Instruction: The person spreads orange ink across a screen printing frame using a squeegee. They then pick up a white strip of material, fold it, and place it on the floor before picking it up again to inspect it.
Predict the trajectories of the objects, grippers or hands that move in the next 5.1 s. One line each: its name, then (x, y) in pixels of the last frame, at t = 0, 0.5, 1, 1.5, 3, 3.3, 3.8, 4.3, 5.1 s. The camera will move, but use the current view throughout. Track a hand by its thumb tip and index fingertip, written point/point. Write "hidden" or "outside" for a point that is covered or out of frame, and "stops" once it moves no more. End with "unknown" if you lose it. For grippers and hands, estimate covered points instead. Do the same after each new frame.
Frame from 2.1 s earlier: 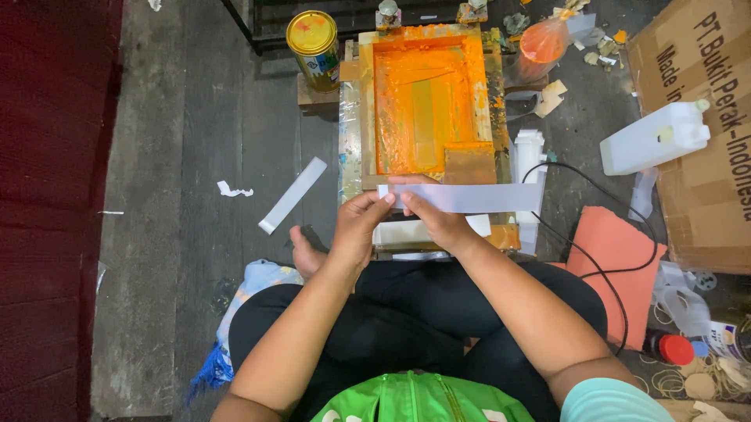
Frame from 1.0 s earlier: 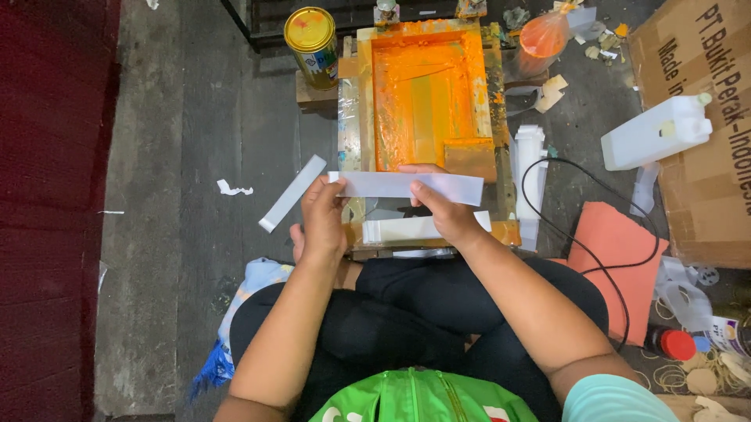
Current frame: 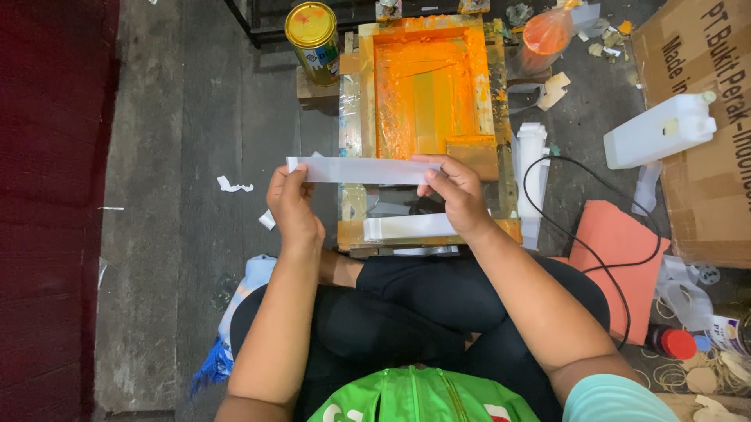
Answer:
translucent white strip: (364, 171) (360, 171) (350, 182) (342, 191) (387, 169) (397, 160) stops
left hand: (304, 168)/(305, 175) (283, 166)/(305, 140) (383, 187)/(392, 158) (399, 185)/(411, 178) (354, 166)/(374, 165) (336, 162)/(354, 162) (335, 164)/(333, 159) (333, 167)/(330, 165) (322, 178)/(329, 158)
right hand: (428, 171)/(415, 157) (433, 172)/(421, 156) (420, 183)/(409, 167) (406, 194)/(395, 181) (451, 167)/(441, 151) (469, 155)/(458, 140) (465, 156)/(459, 142) (470, 155)/(463, 152) (476, 161)/(464, 147)

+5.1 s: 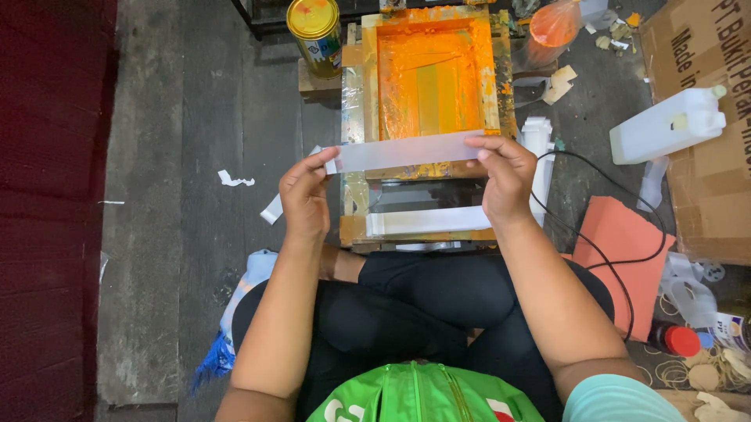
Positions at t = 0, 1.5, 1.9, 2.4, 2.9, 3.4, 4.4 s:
translucent white strip: (405, 151) (440, 172) (455, 190) (454, 192) (432, 187) (401, 182) (370, 166)
left hand: (324, 172)/(331, 151) (377, 181)/(367, 171) (402, 197)/(391, 188) (402, 199)/(391, 192) (366, 187)/(353, 168) (336, 184)/(322, 163) (314, 159)/(327, 138)
right hand: (480, 155)/(468, 141) (415, 183)/(410, 177) (408, 194)/(396, 175) (409, 194)/(397, 177) (413, 188)/(403, 171) (420, 180)/(412, 163) (436, 166)/(427, 151)

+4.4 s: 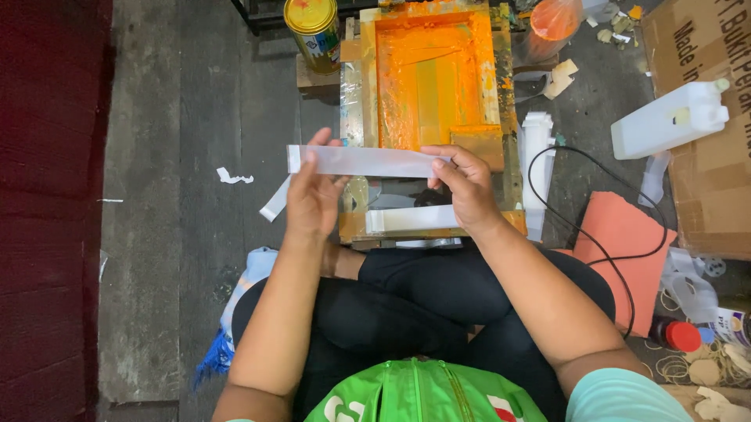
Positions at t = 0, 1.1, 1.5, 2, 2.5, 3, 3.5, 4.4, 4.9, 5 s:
translucent white strip: (368, 162) (366, 172) (380, 162) (381, 173) (298, 167) (283, 181) (287, 183) stops
left hand: (311, 155)/(325, 134) (383, 167)/(384, 161) (339, 159)/(337, 149) (332, 177)/(325, 163) (254, 189)/(247, 178) (255, 204)/(259, 201) (264, 216)/(255, 207) (272, 214)/(263, 206) stops
right hand: (436, 162)/(426, 146) (426, 168)/(415, 154) (444, 156)/(434, 141) (433, 165)/(436, 158) (357, 150)/(349, 145) (312, 150)/(308, 149) (312, 157)/(312, 150) (315, 167)/(304, 149) stops

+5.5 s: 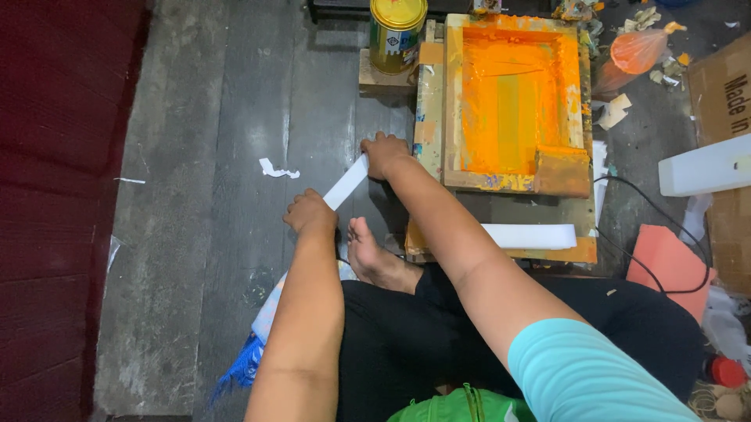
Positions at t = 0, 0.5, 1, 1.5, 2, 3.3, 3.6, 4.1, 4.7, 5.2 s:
translucent white strip: (346, 183) (346, 183) (347, 182) (347, 180) (346, 182) (382, 199) stops
left hand: (322, 213)/(311, 205) (323, 214)/(311, 205) (332, 207)/(313, 197) (341, 199)/(298, 170) (340, 195)/(297, 166) (504, 261)/(503, 211) (495, 263)/(492, 219) (491, 258)/(486, 229) stops
right hand: (375, 166)/(364, 149) (375, 166)/(364, 149) (376, 161)/(362, 141) (372, 164)/(361, 141) (359, 152)/(349, 138) (565, 258)/(555, 217) (549, 256)/(540, 220) (548, 255)/(539, 233) stops

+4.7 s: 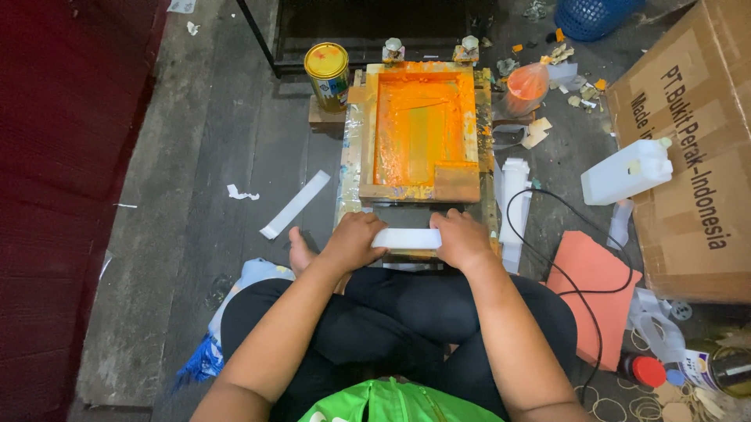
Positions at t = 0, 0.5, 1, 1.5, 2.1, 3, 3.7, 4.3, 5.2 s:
translucent white strip: (407, 238) (407, 238) (407, 238) (407, 239) (407, 238) (408, 236) (408, 236) (409, 234) (412, 191)
left hand: (387, 249)/(386, 228) (385, 249)/(384, 229) (386, 249)/(385, 231) (383, 250)/(386, 230) (388, 251)/(389, 227) (388, 247)/(388, 227) (389, 248)/(389, 224) (387, 244)/(389, 222) (365, 203)/(360, 190)
right hand: (441, 250)/(435, 233) (442, 250)/(434, 231) (442, 251)/(434, 232) (441, 251)/(435, 231) (442, 250)/(435, 232) (441, 249)/(436, 232) (438, 250)/(436, 231) (437, 248)/(436, 228) (436, 202)/(437, 179)

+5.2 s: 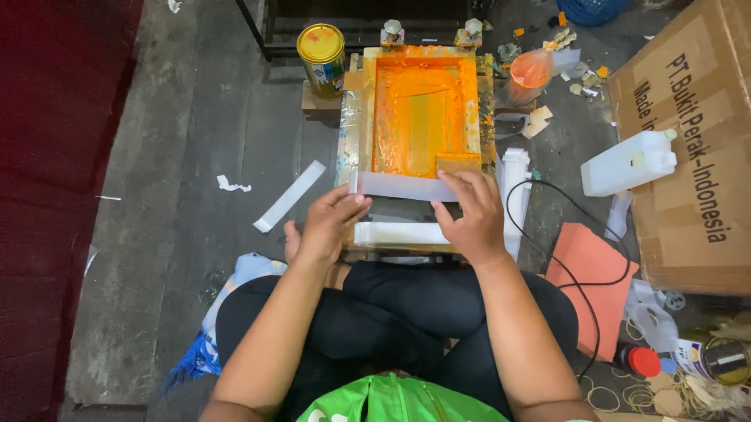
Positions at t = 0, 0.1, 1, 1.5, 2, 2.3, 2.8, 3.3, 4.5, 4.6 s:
translucent white strip: (413, 186) (412, 186) (406, 187) (411, 184) (428, 201) (444, 210) (439, 212) (440, 210) (426, 207) (426, 207)
left hand: (363, 199)/(357, 184) (360, 196)/(356, 183) (345, 186)/(346, 185) (351, 188)/(351, 185) (365, 196)/(366, 196) (390, 211)/(387, 211) (398, 217)/(393, 222) (381, 211)/(377, 215) (366, 204)/(361, 208) (366, 204)/(361, 208)
right hand: (437, 197)/(439, 173) (436, 197)/(438, 174) (448, 193)/(468, 164) (463, 188)/(471, 168) (425, 204)/(425, 181) (405, 213)/(402, 194) (400, 217)/(397, 196) (415, 211)/(414, 195) (421, 206)/(423, 190) (421, 207)/(424, 189)

